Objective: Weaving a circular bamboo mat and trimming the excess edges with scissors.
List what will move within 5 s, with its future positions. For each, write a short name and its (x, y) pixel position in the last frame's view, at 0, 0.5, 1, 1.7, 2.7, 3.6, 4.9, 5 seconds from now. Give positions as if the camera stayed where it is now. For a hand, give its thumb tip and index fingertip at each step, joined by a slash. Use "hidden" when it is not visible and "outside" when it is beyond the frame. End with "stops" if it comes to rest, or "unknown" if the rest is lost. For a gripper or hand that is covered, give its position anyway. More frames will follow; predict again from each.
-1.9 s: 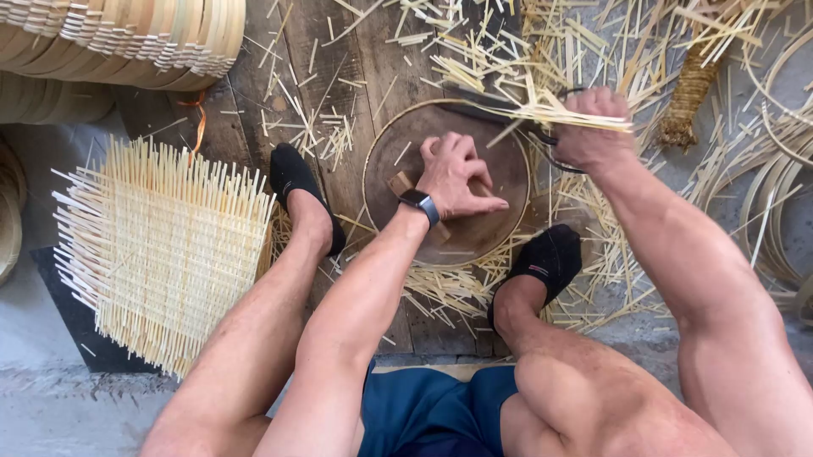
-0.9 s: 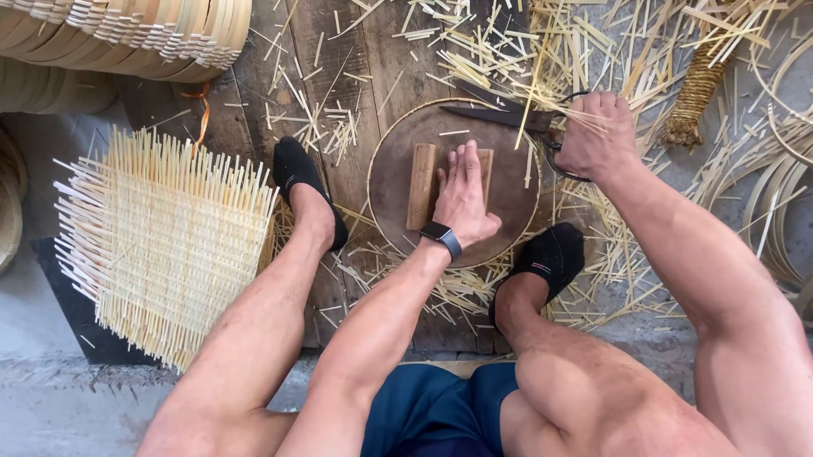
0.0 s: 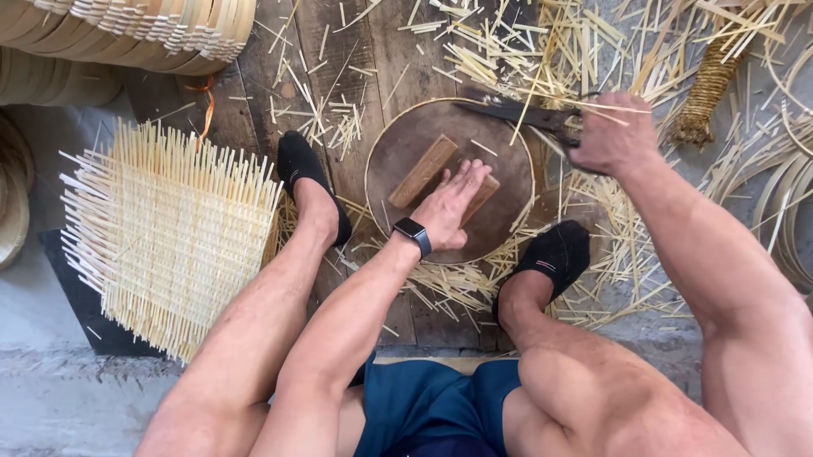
large black scissors: (544, 121) (649, 66) (642, 95) stops
round wooden mold with two handles: (450, 182) (451, 184) (451, 189) (453, 185) (465, 171) (448, 133) (560, 196) (552, 196)
round woven bamboo tray: (450, 182) (451, 184) (451, 189) (453, 185) (465, 170) (445, 133) (411, 95) (353, 94)
left hand: (455, 232)/(486, 166) (472, 224)/(489, 186) (505, 129)/(493, 120) (400, 131)/(393, 129) (396, 207)/(402, 207) (411, 205)/(394, 164) (319, 89)/(329, 78) (256, 84)/(262, 66)
right hand: (571, 143)/(605, 123) (654, 108)/(689, 113) (521, 196)/(531, 188) (517, 215)/(537, 229) (532, 209)/(538, 206) (486, 199)/(520, 131) (597, 232)/(568, 180) (571, 218)/(558, 193)

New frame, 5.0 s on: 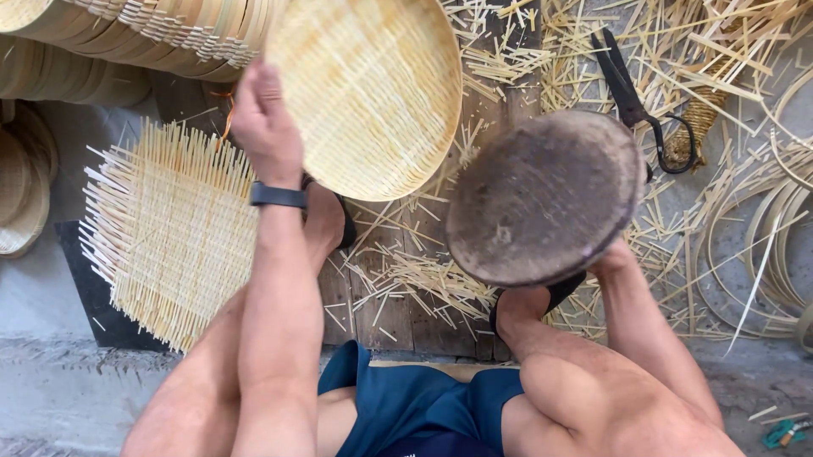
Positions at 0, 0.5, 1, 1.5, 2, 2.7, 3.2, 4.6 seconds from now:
round wooden mold with two handles: (545, 198) (502, 190) (506, 192) (485, 197) (480, 168) (480, 168) (480, 168) hidden
round woven bamboo tray: (362, 91) (430, 123) (446, 125) (438, 104) (267, 82) outside hidden hidden
square woven bamboo mat: (184, 235) (184, 235) (184, 235) (184, 235) (184, 235) (184, 235) (180, 254) (486, 151)
left hand: (276, 74)/(281, 63) (331, 155)/(347, 146) (410, 215)/(410, 211) (390, 196)/(402, 188) (30, 14)/(37, 18) (84, 31)/(66, 21) (264, 286)/(231, 259) (397, 170)/(391, 161)
right hand: (563, 220)/(552, 197) (531, 232)/(516, 226) (534, 235)/(528, 228) (531, 232)/(526, 231) (539, 240)/(536, 240) (540, 241)/(535, 239) (540, 240)/(537, 239) (589, 167)/(589, 146)

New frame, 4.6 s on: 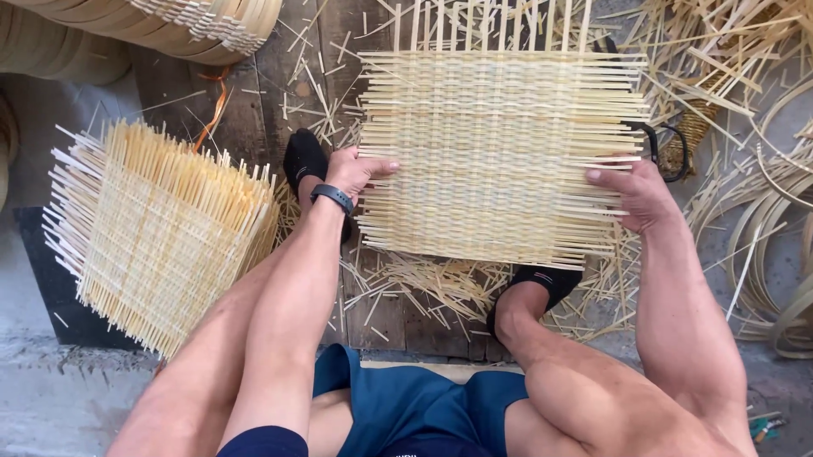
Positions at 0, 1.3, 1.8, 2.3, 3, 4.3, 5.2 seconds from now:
square woven bamboo mat: (489, 152) (492, 147) (507, 172) stops
thin bamboo hoop: hidden outside outside (677, 230) (506, 59) (501, 131) (503, 146)
left hand: (395, 165)/(388, 155) (405, 159)/(364, 135) (402, 88)/(334, 44) (469, 84)/(526, 97) (347, 68)/(396, 77) (410, 133)/(404, 123) (416, 150)/(413, 142)
right hand: (588, 176)/(587, 155) outside unknown

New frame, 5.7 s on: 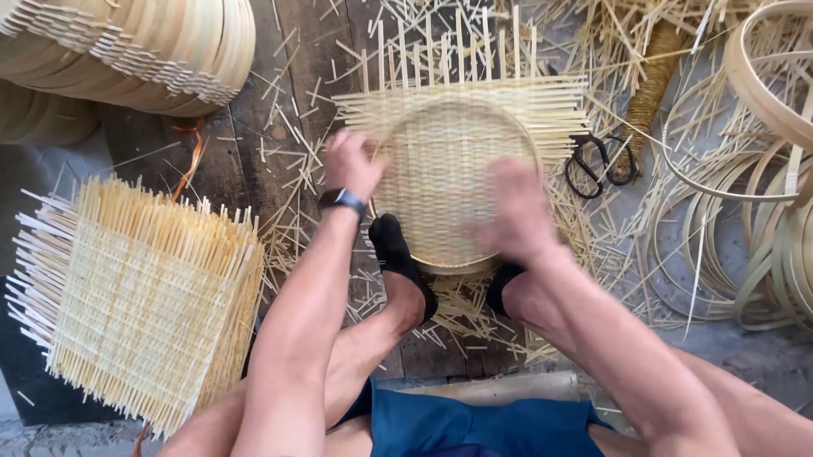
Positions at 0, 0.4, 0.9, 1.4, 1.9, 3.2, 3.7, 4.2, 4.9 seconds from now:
large black scissors: (589, 150) (589, 150) (589, 150) (589, 150) (589, 150) (589, 150) (589, 150) (589, 150) (567, 152)
round wooden mold with two handles: hidden hidden hidden hidden hidden hidden hidden (450, 166) (434, 179)
square woven bamboo mat: (455, 178) (468, 153) (470, 161) (468, 169) (458, 182) (450, 159) (445, 206) (448, 165) (432, 180)
thin bamboo hoop: (455, 184) (467, 185) (467, 184) (467, 186) (456, 193) (450, 159) (445, 206) (448, 165) hidden
left hand: (390, 163)/(380, 148) (448, 102)/(447, 98) (451, 100)/(447, 95) (449, 103)/(453, 96) (450, 98)/(438, 111) (351, 118)/(349, 139) (377, 149)/(381, 163) (316, 154)/(360, 152) (472, 177)/(406, 141)
right hand: (470, 221)/(492, 169) (436, 268)/(429, 216) (437, 257)/(429, 215) (458, 197)/(452, 174) (473, 102)/(473, 102) (671, 169)/(689, 169) (504, 234)/(515, 240) (562, 159)/(538, 163) (579, 194)/(601, 168)

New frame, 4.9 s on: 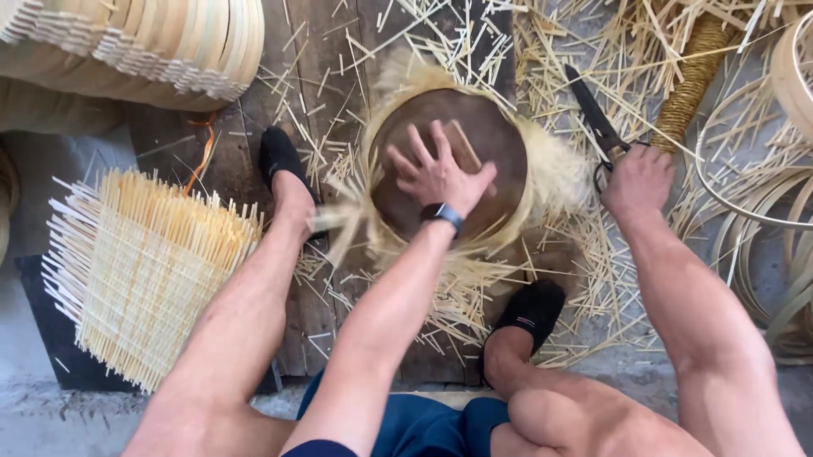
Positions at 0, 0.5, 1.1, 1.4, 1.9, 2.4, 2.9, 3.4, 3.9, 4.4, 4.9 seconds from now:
large black scissors: (606, 136) (631, 170) (603, 166) (543, 184) (555, 158) (568, 152) (574, 151) (558, 151) (557, 155) (553, 152) (552, 147)
round wooden mold with two handles: (448, 168) (445, 160) (443, 159) (442, 161) (450, 169) (455, 181) (449, 184) (445, 188) (441, 188) stops
square woven bamboo mat: (448, 168) (444, 161) (444, 159) (443, 161) (450, 170) (454, 181) (449, 184) (445, 189) (441, 188) stops
left hand: (489, 166)/(419, 128) (477, 185)/(402, 131) (479, 178)/(402, 130) (479, 179)/(400, 130) (482, 200)/(418, 130) (478, 214)/(428, 134) (458, 235)/(457, 139) (483, 206)/(452, 152) (480, 179)/(406, 143) (481, 209)/(437, 139) (469, 217)/(447, 153)
right hand: (619, 182)/(647, 154) (592, 203)/(593, 217) (565, 198)/(567, 222) (525, 207)/(533, 233) (564, 188)/(601, 182) (579, 154)/(609, 168) (587, 155)/(611, 164) (570, 164)/(596, 173) (578, 170)/(600, 171) (575, 163)/(597, 168) (581, 148)/(590, 147)

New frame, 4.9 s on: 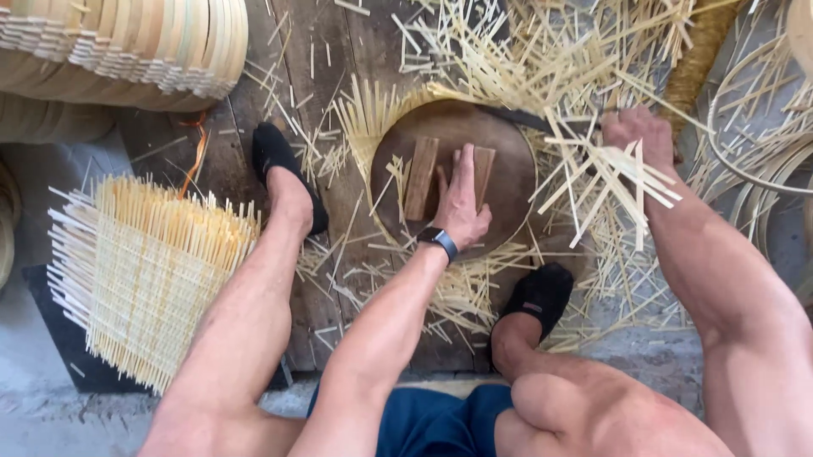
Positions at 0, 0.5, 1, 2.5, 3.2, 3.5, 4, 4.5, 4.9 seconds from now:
large black scissors: (572, 131) (574, 125) (605, 112) (552, 123) (559, 119) (541, 111) (545, 118) (549, 125) (552, 131)
left hand: (485, 208)/(461, 143) (467, 218)/(485, 160) (455, 221)/(486, 179) (508, 172)/(425, 151) (494, 212)/(448, 140) (486, 228)/(463, 145) (484, 239)/(474, 157) (473, 243)/(473, 161) (469, 243)/(483, 167)
right hand: (602, 130)/(612, 128) (611, 131)/(620, 133) (642, 126)/(658, 133) (604, 138)/(612, 143) (588, 133)/(615, 137) (579, 124)/(603, 128) unknown

